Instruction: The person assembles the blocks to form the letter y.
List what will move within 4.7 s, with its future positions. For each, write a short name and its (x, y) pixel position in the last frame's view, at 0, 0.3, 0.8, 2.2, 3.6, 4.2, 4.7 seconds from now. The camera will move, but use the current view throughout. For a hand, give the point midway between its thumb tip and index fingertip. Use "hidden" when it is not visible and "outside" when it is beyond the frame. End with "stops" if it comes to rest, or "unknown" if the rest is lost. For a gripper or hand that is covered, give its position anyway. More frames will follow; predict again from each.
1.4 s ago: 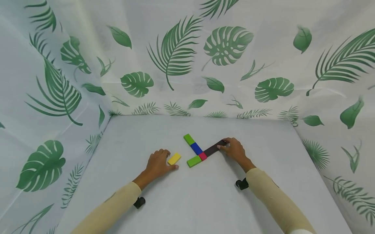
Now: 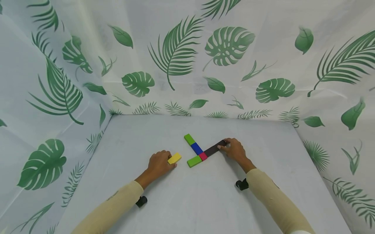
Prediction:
yellow rectangular block: (175, 158) (174, 159) (173, 160) (175, 163) (179, 166) stops
left hand: (180, 162) (179, 161) (178, 162) (180, 165) (185, 168) stops

